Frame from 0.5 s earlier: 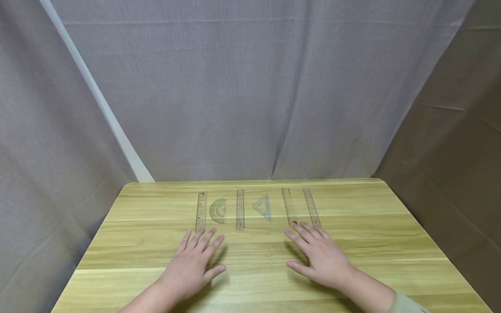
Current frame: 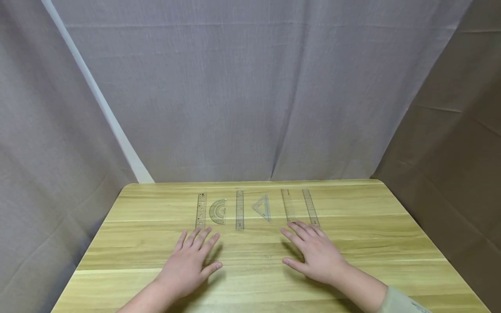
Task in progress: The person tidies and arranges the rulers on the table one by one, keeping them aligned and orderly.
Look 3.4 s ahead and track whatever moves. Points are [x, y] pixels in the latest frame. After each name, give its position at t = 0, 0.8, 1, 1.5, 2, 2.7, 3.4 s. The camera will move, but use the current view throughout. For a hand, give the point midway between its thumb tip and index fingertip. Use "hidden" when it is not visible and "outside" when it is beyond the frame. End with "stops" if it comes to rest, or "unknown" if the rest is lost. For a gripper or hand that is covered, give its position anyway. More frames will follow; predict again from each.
left hand: [229, 247] [223, 243] [222, 242] [219, 239] [217, 237] [217, 235] [211, 232]
right hand: [290, 243] [279, 234] [275, 231] [268, 227] [264, 223] [255, 216] [245, 210]

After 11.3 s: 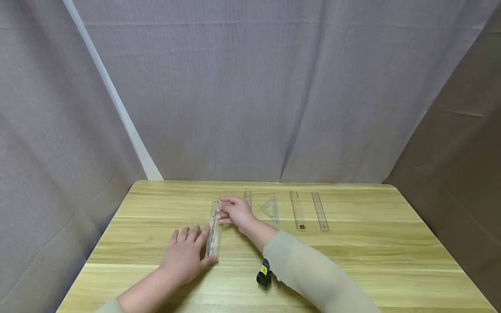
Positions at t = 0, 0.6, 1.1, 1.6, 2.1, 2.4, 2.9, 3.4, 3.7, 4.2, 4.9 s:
clear straight ruler with stencil shapes: [214, 230] [214, 240] [215, 249] [214, 257] stops
left hand: [223, 239] [223, 251] [223, 259] [223, 267] stops
right hand: [228, 201] [228, 211] [227, 218] [227, 225] [228, 231] [228, 232] [229, 232] [229, 235] stops

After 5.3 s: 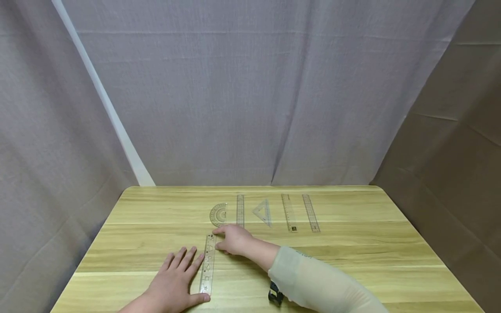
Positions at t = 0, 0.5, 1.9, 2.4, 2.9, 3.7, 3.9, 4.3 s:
right hand: [223, 239] [223, 236] [243, 238] [261, 237] [264, 235] [265, 221] [265, 218] [264, 212]

